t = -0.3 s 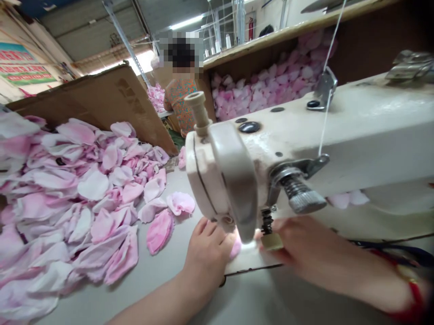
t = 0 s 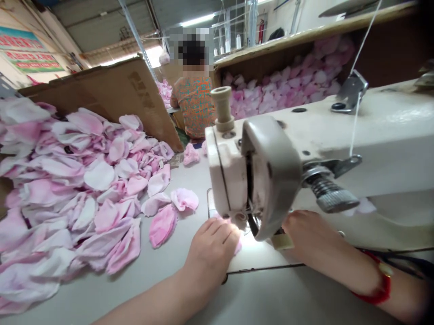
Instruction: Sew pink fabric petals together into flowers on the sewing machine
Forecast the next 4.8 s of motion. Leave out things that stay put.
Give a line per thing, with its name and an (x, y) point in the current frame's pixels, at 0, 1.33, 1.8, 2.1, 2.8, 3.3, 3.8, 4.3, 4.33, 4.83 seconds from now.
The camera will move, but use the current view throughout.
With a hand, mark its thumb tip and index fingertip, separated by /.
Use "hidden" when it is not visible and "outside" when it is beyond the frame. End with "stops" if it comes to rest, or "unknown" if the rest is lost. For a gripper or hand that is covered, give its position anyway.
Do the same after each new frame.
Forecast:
pink fabric petal: (233, 238) (223, 218) (220, 214) (216, 216) (223, 225) stops
small pale pink fabric piece: hidden hidden hidden hidden hidden (250, 275) (237, 290) (244, 312) (243, 311) (246, 319)
metal tweezers: hidden hidden hidden hidden hidden (322, 292) (293, 306) outside outside outside
left hand: (233, 235)/(240, 239) (229, 233)/(236, 233) (230, 233)/(235, 232) (230, 238)/(239, 228) (233, 268)/(251, 259) (253, 279)/(254, 276) (240, 307)/(243, 276) outside/(235, 268) outside/(236, 270) outside/(232, 276)
right hand: (267, 227)/(281, 237) (269, 223)/(271, 230) (270, 219)/(279, 232) (274, 211)/(278, 224) (320, 195)/(313, 196) (331, 313)/(304, 282) outside/(293, 305) outside outside outside

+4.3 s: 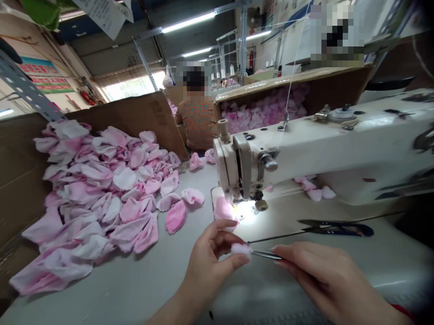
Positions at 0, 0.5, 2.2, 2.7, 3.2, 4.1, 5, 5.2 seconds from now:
pink fabric petal: (224, 209) (224, 209) (235, 219) stops
small pale pink fabric piece: (240, 249) (242, 252) (230, 217) (233, 221) (234, 222) (235, 222) hidden hidden
left hand: (247, 256)/(235, 227) (247, 261)/(233, 229) (235, 213)/(231, 221) (227, 213)/(233, 222) (229, 219)/(234, 221) (231, 214)/(226, 217) (228, 211)/(234, 219) (231, 214)/(234, 220)
right hand: (288, 265)/(270, 258) (287, 273)/(272, 266) (261, 210)/(265, 217) unknown

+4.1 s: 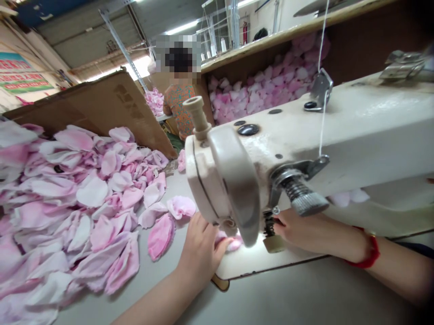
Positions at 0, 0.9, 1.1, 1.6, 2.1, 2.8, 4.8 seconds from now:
pink fabric petal: (231, 242) (232, 244) (233, 242) (213, 225) (229, 244) (235, 239) (218, 224)
left hand: (228, 235)/(222, 237) (224, 236)/(232, 242) (227, 238)/(233, 243) (231, 246)/(237, 235) (230, 240)/(235, 239) (230, 238)/(237, 242) (220, 245)/(225, 248)
right hand: (268, 226)/(274, 238) (275, 222)/(285, 236) (271, 224)/(279, 239) (269, 227)/(269, 235) (274, 227)/(280, 239) (271, 233)/(275, 241) (247, 253)/(237, 254)

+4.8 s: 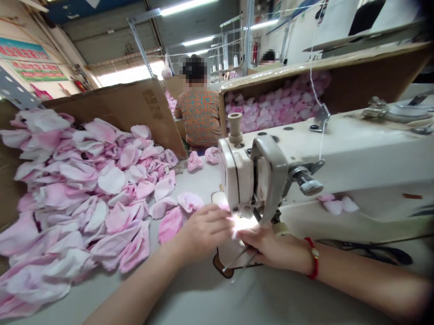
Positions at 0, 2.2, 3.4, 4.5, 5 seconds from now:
pink fabric petal: (229, 215) (236, 229) (236, 227) (233, 225) (232, 224)
metal tweezers: (248, 260) (262, 246) (258, 253) (254, 258) (248, 259)
left hand: (230, 233)/(234, 237) (233, 234)/(245, 233) (232, 228)/(235, 227) (232, 221)/(231, 219) (228, 214)/(230, 213)
right hand: (251, 246)/(242, 246) (262, 241)/(259, 244) (260, 246)/(241, 234) (254, 246)/(236, 233) (251, 241)/(237, 231)

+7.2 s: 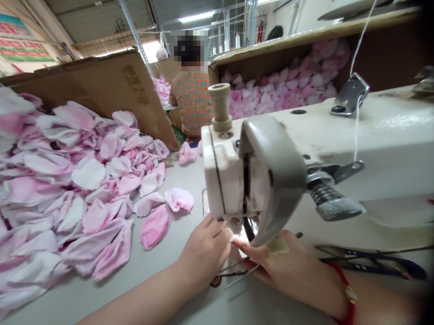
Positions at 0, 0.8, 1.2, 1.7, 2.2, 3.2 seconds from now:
pink fabric petal: (231, 235) (225, 226) (226, 230) (228, 237) (227, 229) (216, 218)
metal tweezers: (248, 270) (251, 262) (247, 261) (248, 270) (247, 267) hidden
left hand: (228, 237)/(230, 243) (224, 238)/(228, 238) (222, 240)/(227, 239) (224, 240)/(233, 243) (230, 242)/(233, 244) (226, 240)/(234, 234)
right hand: (253, 255)/(238, 244) (252, 256)/(237, 241) (252, 255)/(232, 240) (255, 262)/(240, 253) (254, 256)/(236, 245) (265, 229)/(267, 237)

